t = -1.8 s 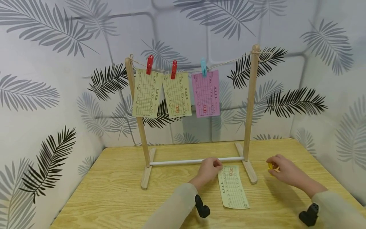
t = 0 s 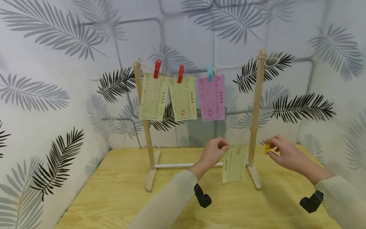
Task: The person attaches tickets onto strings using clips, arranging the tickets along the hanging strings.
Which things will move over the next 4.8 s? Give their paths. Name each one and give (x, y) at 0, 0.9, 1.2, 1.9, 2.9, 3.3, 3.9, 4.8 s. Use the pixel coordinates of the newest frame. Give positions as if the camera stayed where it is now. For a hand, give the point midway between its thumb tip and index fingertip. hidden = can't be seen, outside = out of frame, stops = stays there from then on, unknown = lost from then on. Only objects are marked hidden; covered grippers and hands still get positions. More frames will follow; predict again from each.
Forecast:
pale green paper ticket: (235, 164) (240, 141) (242, 136) (241, 120) (242, 97) (242, 93) stops
yellow plastic clip: (268, 149) (262, 126) (263, 118) (263, 99) (259, 68) (255, 60) (245, 61) (242, 68)
left hand: (227, 144) (229, 122) (230, 118) (230, 102) (229, 81) stops
right hand: (260, 146) (257, 125) (258, 117) (259, 100) (256, 69) (253, 59) (244, 57) (239, 66)

